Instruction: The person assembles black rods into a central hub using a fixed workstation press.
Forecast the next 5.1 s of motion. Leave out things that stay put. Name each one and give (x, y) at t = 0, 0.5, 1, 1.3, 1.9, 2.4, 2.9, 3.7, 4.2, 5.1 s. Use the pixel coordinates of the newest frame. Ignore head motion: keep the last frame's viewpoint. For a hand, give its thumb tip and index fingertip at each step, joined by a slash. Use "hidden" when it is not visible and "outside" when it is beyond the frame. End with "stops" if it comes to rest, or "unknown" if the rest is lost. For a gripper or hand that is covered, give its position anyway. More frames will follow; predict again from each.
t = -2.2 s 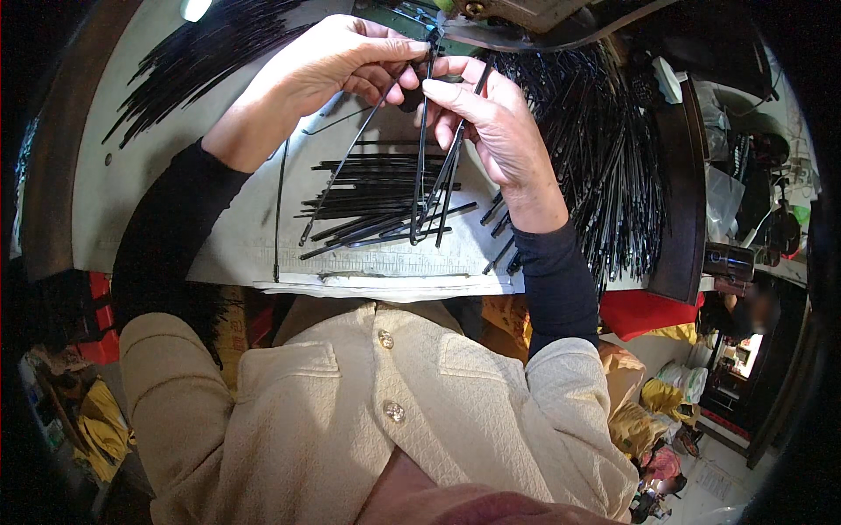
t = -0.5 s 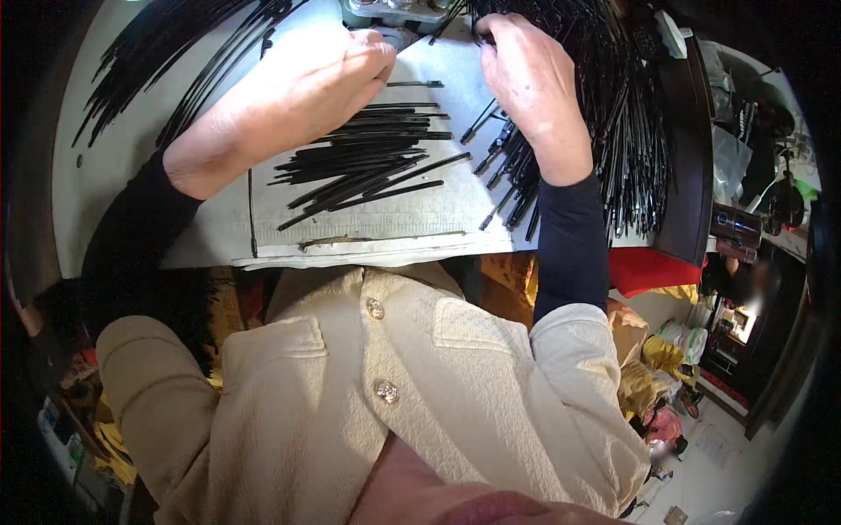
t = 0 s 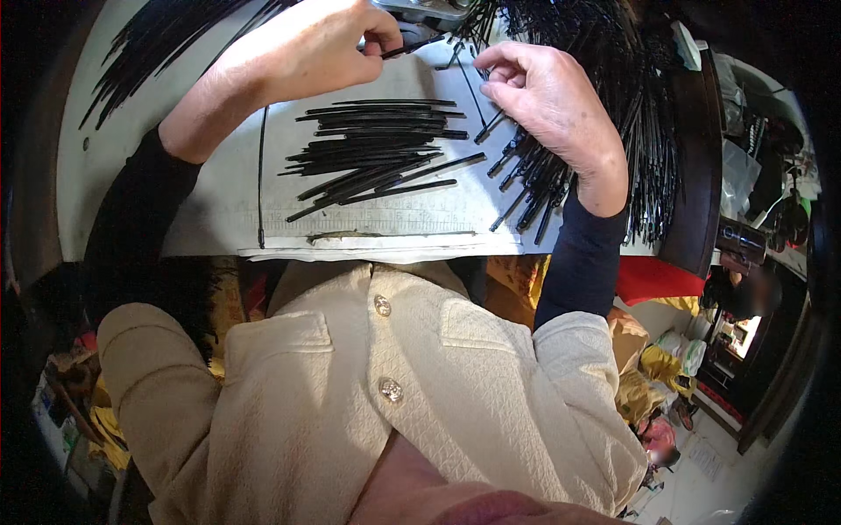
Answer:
short black channel rod: (405, 50) (382, 46) (390, 25) (383, 26) (388, 25) (386, 20) (382, 6) (431, 34) (480, 67) (473, 106)
thin hooked wire: (469, 89) (469, 89) (467, 74) (463, 83) (461, 74) (461, 74) (460, 61) (491, 37) (484, 40) (437, 26)
left hand: (379, 55)/(388, 44) (398, 43)/(387, 32) (403, 23)/(393, 15) (400, 21)/(391, 13) (403, 22)/(400, 16) (399, 19)/(396, 17) (398, 3)/(392, 11) (436, 23)/(425, 34) outside outside
right hand: (502, 81)/(486, 67) (505, 27)/(500, 15) (466, 26)/(467, 15) (455, 43)/(456, 38) (448, 32)/(447, 25) (449, 26)/(440, 19) (451, 7)/(440, 1) (522, 1)/outside outside (444, 28)/(424, 30)

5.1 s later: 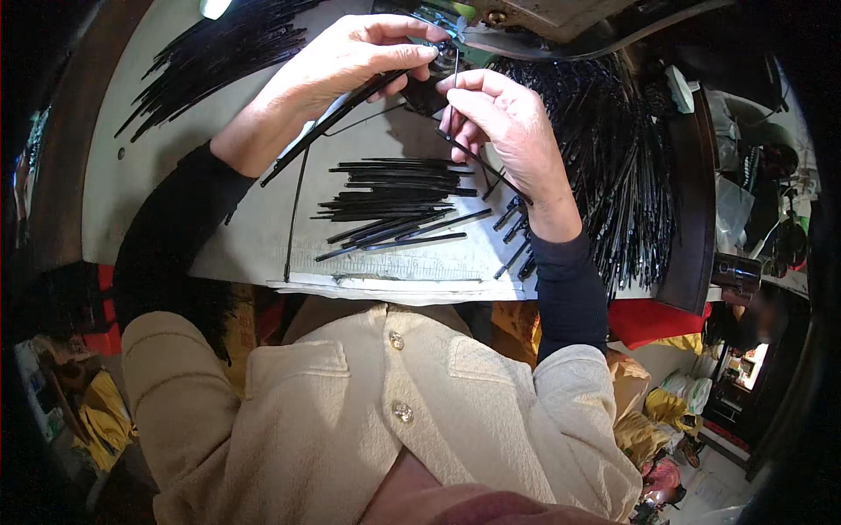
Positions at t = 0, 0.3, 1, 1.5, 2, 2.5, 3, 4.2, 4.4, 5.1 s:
short black channel rod: (484, 165) (486, 164) (470, 158) (436, 75) (468, 82) (480, 51) (469, 54) (466, 183) (454, 190) (445, 201)
long black channel rod: (344, 110) (346, 108) (364, 89) (390, 106) (423, 82) (435, 35) (429, 42) (445, 131) (445, 135) (436, 146)
long thin black rib with end joint: (298, 184) (298, 184) (298, 184) (298, 184) (298, 184) (298, 184) (298, 184) (298, 184) (298, 184) (277, 155)
left hand: (432, 54)/(441, 40) (436, 50)/(446, 37) (429, 56)/(415, 68) (413, 93)/(395, 102) (422, 79)/(396, 89) (430, 37)/(409, 56) (425, 34)/(410, 55) (341, 65)/(333, 59) (335, 70)/(330, 63) (328, 83)/(317, 79)
right hand: (461, 94)/(443, 94) (466, 91)/(447, 92) (441, 93)/(427, 98) (426, 111)/(423, 116) (497, 72)/(475, 69) (533, 62)/(512, 55) (528, 63)/(510, 57) (451, 118)/(432, 101) (443, 125)/(423, 108) (433, 132)/(417, 123)

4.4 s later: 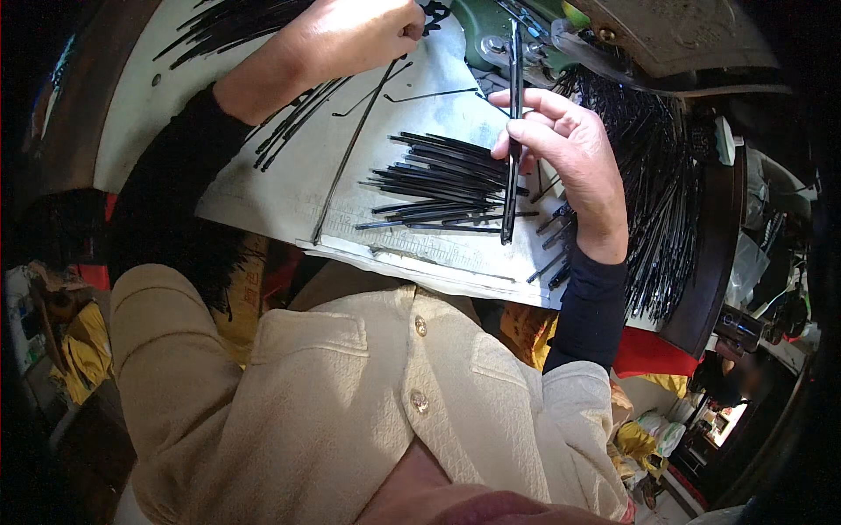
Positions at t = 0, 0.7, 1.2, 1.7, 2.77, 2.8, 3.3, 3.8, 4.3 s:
short black channel rod: (510, 188) (497, 196) (490, 214) (498, 219) (516, 213) (514, 214) (523, 209) (521, 203) (510, 196)
long black channel rod: (513, 131) (500, 140) (499, 158) (504, 161) (521, 157) (519, 157) (519, 155) (512, 152) (506, 146)
long thin black rib with end joint: (352, 142) (329, 113) (396, 86) (384, 98) (393, 93) (393, 93) (400, 89) (448, 139) (443, 139)
left hand: (409, 39)/(402, 32) (395, 51)/(383, 45) (498, 45)/(486, 46) (499, 45)/(504, 43) (524, 42)/(515, 36) (525, 42)/(514, 38) (534, 41)/(510, 53) (536, 59)/(512, 81) (536, 54)/(508, 76)
right hand: (515, 121)/(494, 98) (501, 125)/(484, 112) (501, 137)/(486, 114) (508, 138)/(492, 116) (534, 120)/(509, 101) (533, 119)/(509, 101) (536, 103)/(526, 98) (534, 95)/(525, 86) (532, 87)/(522, 81)

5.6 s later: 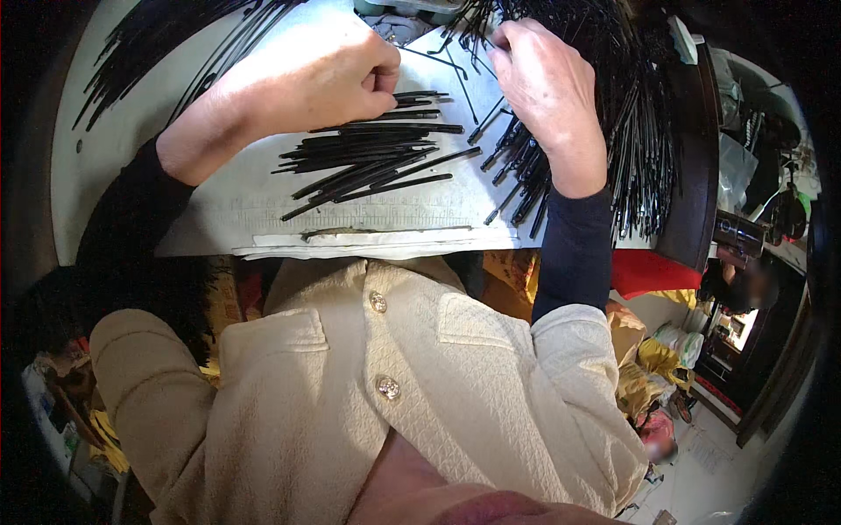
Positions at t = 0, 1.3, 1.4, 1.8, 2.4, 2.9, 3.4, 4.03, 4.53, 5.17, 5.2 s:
short black channel rod: (394, 97) (369, 53) (368, 44) (360, 25) (369, 17) outside outside outside outside (409, 5) (407, 7)
short black channel rod: hidden (334, 85) (321, 81) (315, 58) (315, 52) (308, 26) (307, 20) (311, 19) (308, 13) (343, 40) (341, 45)
thin hooked wire: (465, 92) (461, 80) (459, 79) (460, 78) (463, 77) (459, 65) (457, 63) (460, 64) (459, 61) hidden hidden
left hand: (379, 104)/(368, 88) (377, 40)/(376, 40) (377, 39)/(377, 36) (376, 27)/(374, 25) (377, 17)/(378, 16) outside outside outside outside outside/(417, 7) outside/(418, 11)
right hand: (499, 52)/(505, 41) (440, 41)/(439, 37) (441, 43)/(439, 39) (444, 48)/(427, 40) (454, 37)/(435, 31) (458, 15)/(438, 12) (455, 16)/(435, 13) (456, 21)/(434, 21) (460, 14)/(437, 14) outside outside

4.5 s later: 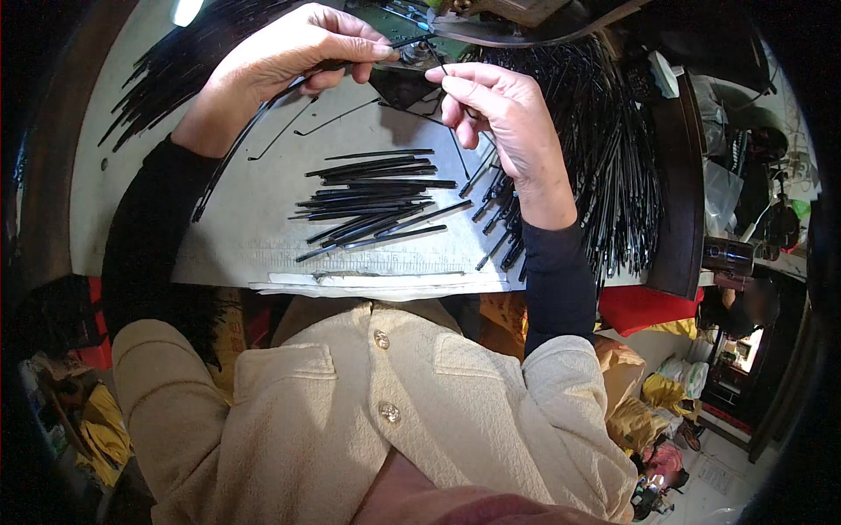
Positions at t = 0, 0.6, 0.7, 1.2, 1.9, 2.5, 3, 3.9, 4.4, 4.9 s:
short black channel rod: (378, 52) (409, 68) (407, 71) (447, 87) (436, 179) (448, 170) (456, 168) (463, 166) stops
short black channel rod: (322, 74) (354, 102) (352, 106) (365, 131) stops
thin hooked wire: (452, 121) hidden hidden hidden (416, 85) (423, 80) (428, 79) stops
long black channel rod: hidden hidden hidden hidden (285, 118) (318, 121) (324, 119) (324, 113) (323, 114) (318, 103)
left hand: (382, 50)/(379, 62) (414, 63)/(415, 72) (415, 66)/(417, 75) (260, 54)/(260, 45) (372, 45)/(369, 40) (402, 44)/(403, 48) (412, 44)/(409, 50) (407, 42)/(402, 49) (409, 42)/(404, 50) (412, 42)/(398, 54)
right hand: (452, 78)/(433, 78) (500, 59)/(485, 50) (502, 58)/(486, 49) (512, 55)/(494, 51) (413, 92)/(390, 90) (425, 91)/(399, 89) (431, 86)/(405, 87) stops

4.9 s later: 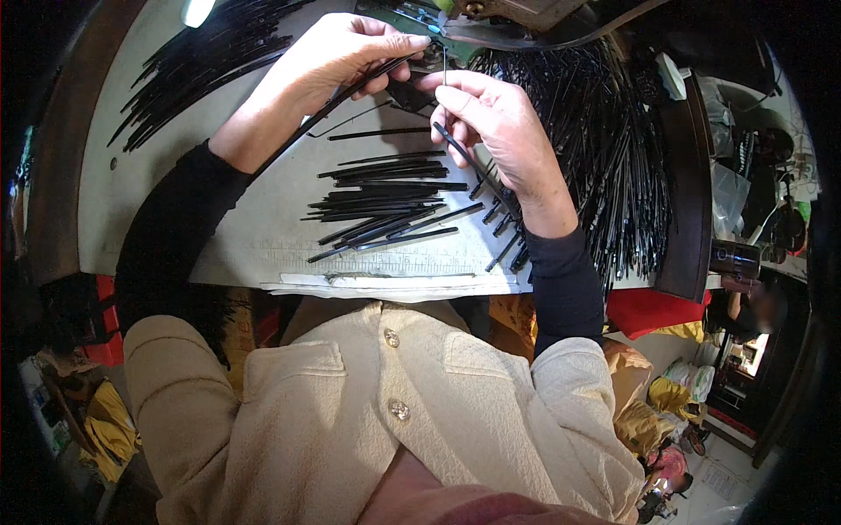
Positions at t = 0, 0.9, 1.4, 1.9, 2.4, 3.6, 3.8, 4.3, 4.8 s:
short black channel rod: (476, 167) (444, 150) (451, 96) (455, 70) (451, 69) (462, 48) (470, 58) (474, 155) (452, 179)
long black channel rod: (331, 105) (335, 110) (373, 102) (393, 66) (392, 68) (415, 36) (418, 48) (451, 113) (438, 130)
left hand: (424, 46)/(410, 57) (431, 48)/(415, 63) (414, 98)/(389, 115) (405, 63)/(403, 78) (404, 60)/(401, 77) (393, 34)/(385, 50) (410, 36)/(393, 58) (293, 33)/(282, 61) (247, 101)/(253, 92)
right hand: (445, 90)/(422, 92) (413, 135)/(398, 145) (469, 81)/(450, 74) (496, 61)/(475, 61) (494, 63)/(473, 61) (515, 54)/(501, 45) (503, 60)/(503, 48) (442, 110)/(436, 87) (430, 117)/(419, 94)

